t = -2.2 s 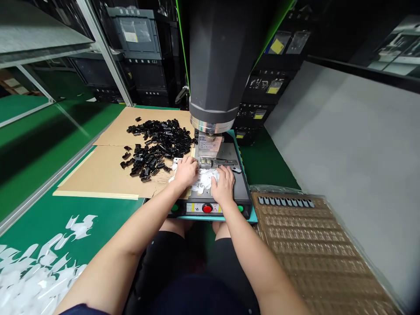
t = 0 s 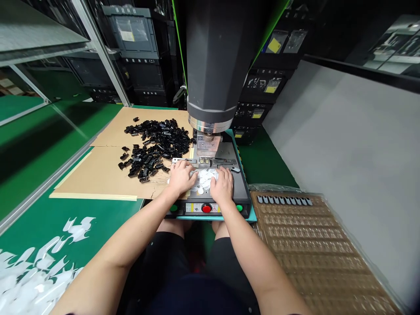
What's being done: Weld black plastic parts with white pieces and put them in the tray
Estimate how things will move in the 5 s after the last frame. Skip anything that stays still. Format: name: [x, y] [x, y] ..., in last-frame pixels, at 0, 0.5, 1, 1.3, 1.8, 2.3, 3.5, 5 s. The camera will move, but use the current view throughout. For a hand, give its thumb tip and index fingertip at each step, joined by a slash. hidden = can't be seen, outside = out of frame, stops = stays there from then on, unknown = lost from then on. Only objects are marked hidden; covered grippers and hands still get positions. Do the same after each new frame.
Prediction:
left hand: [196, 171]/[194, 171] [199, 183]/[194, 169] [192, 176]/[184, 166] [196, 182]/[189, 170] [190, 174]/[183, 167] [197, 177]/[190, 172] [205, 185]/[200, 167] [211, 181]/[209, 183]
right hand: [214, 178]/[215, 170] [218, 177]/[217, 168] [212, 178]/[215, 170] [205, 184]/[213, 170] [200, 189]/[210, 170] [202, 181]/[211, 167] [211, 182]/[215, 167] [217, 180]/[216, 178]

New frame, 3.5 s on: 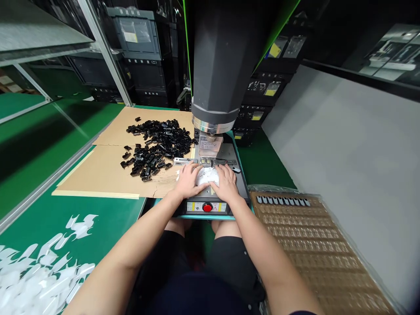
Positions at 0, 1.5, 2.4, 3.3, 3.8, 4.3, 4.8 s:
white plastic piece: hidden hidden hidden [191, 174] [197, 167] [204, 161] hidden
white plastic piece: hidden hidden hidden [227, 180] [224, 172] [212, 161] hidden
left hand: [207, 184]/[202, 166] [213, 180]/[211, 183] [188, 184]/[191, 179] [187, 180]/[192, 176] [196, 170]/[199, 170] [202, 165]/[207, 164] [202, 168]/[207, 163]
right hand: [212, 181]/[216, 167] [219, 180]/[217, 178] [219, 177]/[216, 176] [228, 184]/[227, 184] [225, 179]/[224, 180] [214, 163]/[211, 163] [208, 168]/[207, 165]

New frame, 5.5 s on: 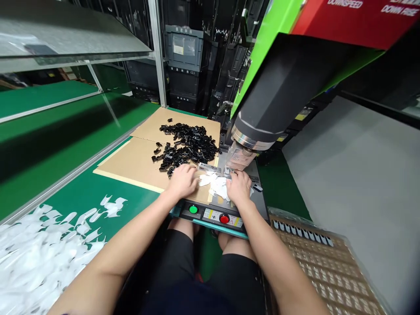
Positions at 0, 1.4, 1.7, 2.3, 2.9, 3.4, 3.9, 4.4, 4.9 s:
pile of white plastic pieces: [217, 184] [217, 184] [217, 184] [217, 184] [225, 188] [226, 189] [227, 189] [231, 190] [231, 190]
left hand: [198, 178]/[198, 172] [224, 174]/[224, 172] [230, 175]/[228, 172] [193, 207]/[194, 187] [215, 196]/[211, 176] [219, 194]/[213, 175] [224, 199]/[218, 176] [224, 182]/[221, 169] [231, 173]/[230, 170]
right hand: [228, 180]/[228, 173] [234, 177]/[235, 174] [234, 178]/[233, 174] [260, 225]/[261, 208] [243, 197]/[244, 187] [237, 193]/[242, 184] [233, 193]/[239, 184] [237, 183]/[242, 175] [234, 174]/[235, 172]

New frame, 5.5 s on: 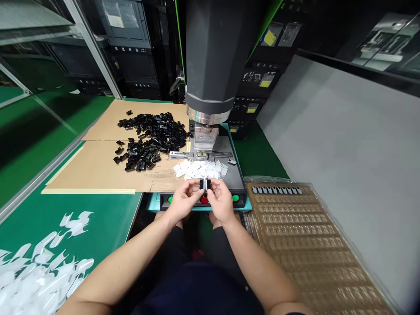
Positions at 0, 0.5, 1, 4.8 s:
black plastic part: [201, 184] [203, 187] [200, 189] [305, 192]
black plastic part: [209, 184] [210, 187] [215, 190] [310, 192]
right hand: [207, 189]/[208, 180] [207, 192]/[210, 183] [216, 190]/[216, 181] [347, 255]/[350, 254]

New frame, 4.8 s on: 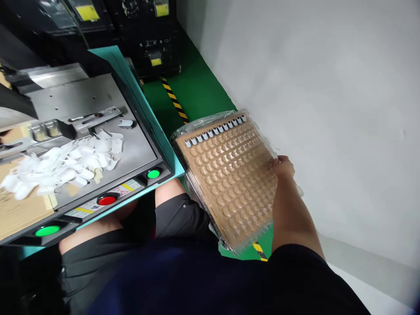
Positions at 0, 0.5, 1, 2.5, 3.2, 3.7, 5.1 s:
pile of white plastic pieces: [66, 164] [66, 164] [64, 159] [57, 161] stops
right hand: [275, 160]/[278, 157] [244, 134]/[245, 125] [116, 150]/[114, 139] [63, 125]/[67, 125] [69, 138]/[49, 122] outside outside

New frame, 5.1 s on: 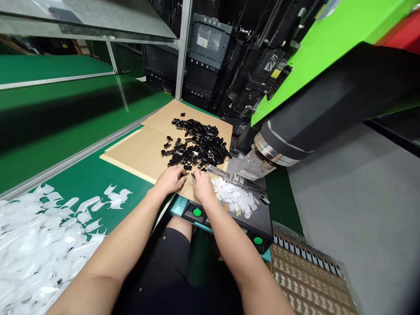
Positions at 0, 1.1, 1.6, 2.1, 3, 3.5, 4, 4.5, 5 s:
black plastic part: [183, 176] [238, 183] [240, 180] [240, 180] [240, 180] [240, 180] [240, 194] [240, 214] [242, 222]
black plastic part: [193, 175] [244, 186] [244, 182] [244, 182] [244, 182] [244, 182] [247, 183] [249, 218] [252, 228]
pile of white plastic pieces: [235, 196] [235, 196] [235, 196] [235, 199] [246, 202] stops
left hand: [185, 176]/[185, 175] [238, 186]/[239, 178] [198, 212]/[203, 189] [225, 210]/[222, 182] [232, 199]/[226, 180] [235, 188]/[234, 176] unknown
right hand: [196, 179]/[192, 176] [244, 190]/[245, 180] [264, 243]/[264, 226] [242, 208]/[251, 194] [262, 202]/[264, 193] [254, 193]/[255, 186] [244, 183]/[244, 181] [243, 220]/[244, 210] [244, 229]/[246, 220]

